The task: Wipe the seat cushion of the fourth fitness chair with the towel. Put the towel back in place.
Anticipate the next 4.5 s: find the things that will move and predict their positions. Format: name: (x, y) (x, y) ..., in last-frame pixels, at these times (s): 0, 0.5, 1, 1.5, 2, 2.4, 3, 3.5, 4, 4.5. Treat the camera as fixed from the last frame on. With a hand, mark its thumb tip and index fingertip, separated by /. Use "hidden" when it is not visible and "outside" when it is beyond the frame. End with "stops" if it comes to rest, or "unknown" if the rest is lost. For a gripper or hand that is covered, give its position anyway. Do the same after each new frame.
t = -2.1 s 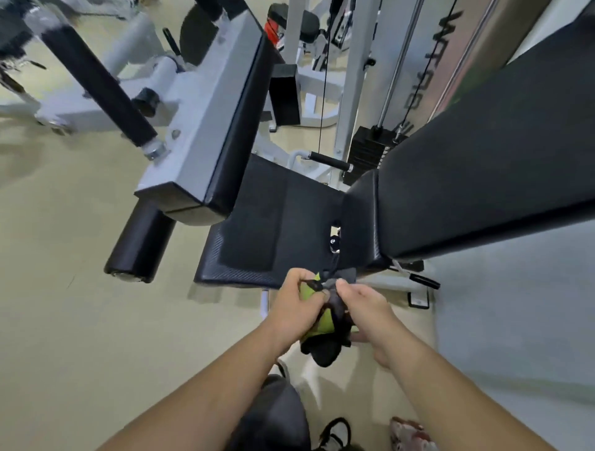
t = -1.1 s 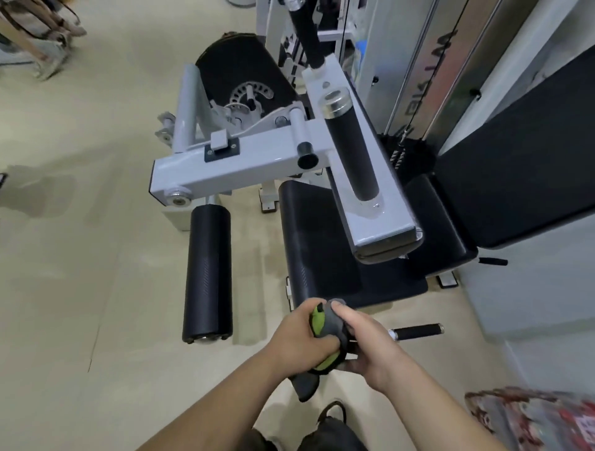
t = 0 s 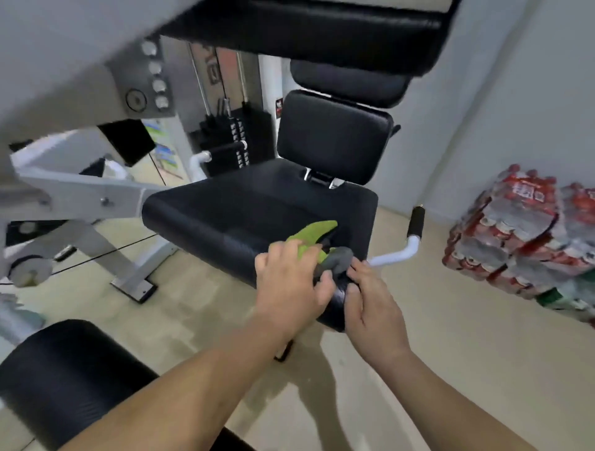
green and gray towel: (321, 249) (342, 294) (325, 293) (208, 227) (221, 244) (155, 212) (352, 303) outside hidden hidden
left hand: (328, 277)/(318, 259) (327, 316)/(331, 283) (306, 316)/(317, 279) (191, 239)/(194, 214) (205, 263)/(209, 231) (159, 227)/(137, 210) (364, 354)/(364, 319) outside unknown
right hand: (354, 287)/(346, 271) (361, 295)/(351, 286) (359, 290)/(351, 285) (250, 259)/(271, 259) (254, 255)/(268, 258) (258, 252)/(269, 265) (384, 294)/(377, 315) outside unknown

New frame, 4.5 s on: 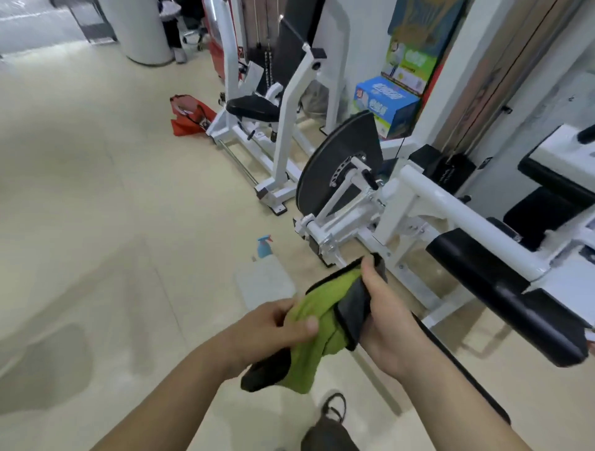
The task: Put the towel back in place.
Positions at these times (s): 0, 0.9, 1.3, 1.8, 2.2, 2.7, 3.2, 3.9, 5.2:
green and gray towel: (321, 325) (254, 196) (227, 187) (246, 223) (224, 228) (251, 217) (273, 241) (255, 278) (266, 281)
left hand: (323, 322)/(316, 332) (240, 154)/(256, 168) (229, 151)/(237, 171) (244, 171)/(241, 181) (213, 209)/(241, 189) (244, 188)/(247, 195) (252, 222)/(257, 223) (244, 265)/(245, 263) (264, 261)/(266, 259)
right hand: (357, 261)/(332, 278) (282, 180)/(257, 199) (264, 185)/(257, 195) (284, 231)/(281, 252) (238, 253)/(265, 245) (263, 241)/(262, 231) (275, 264)/(277, 263) (253, 296)/(255, 297) (286, 279)/(287, 282)

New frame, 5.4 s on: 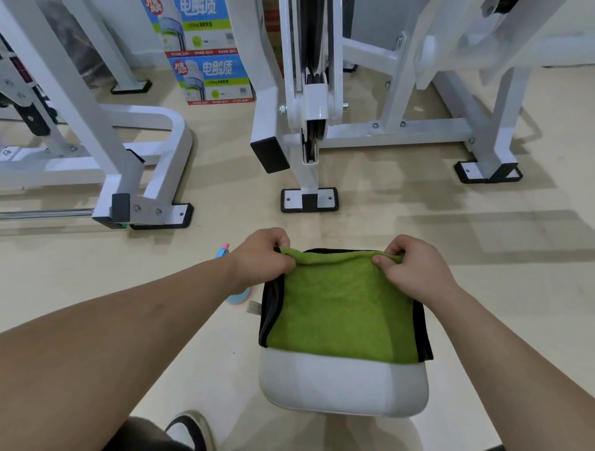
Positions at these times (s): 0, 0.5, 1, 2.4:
green and gray towel: (342, 305) (344, 333) (343, 334) (339, 316)
left hand: (285, 265)/(285, 256) (254, 301)/(267, 298) (289, 342)/(279, 301) (308, 297)/(312, 295)
right hand: (374, 257)/(386, 259) (404, 329)/(401, 317) (390, 328)/(402, 310) (348, 300)/(374, 287)

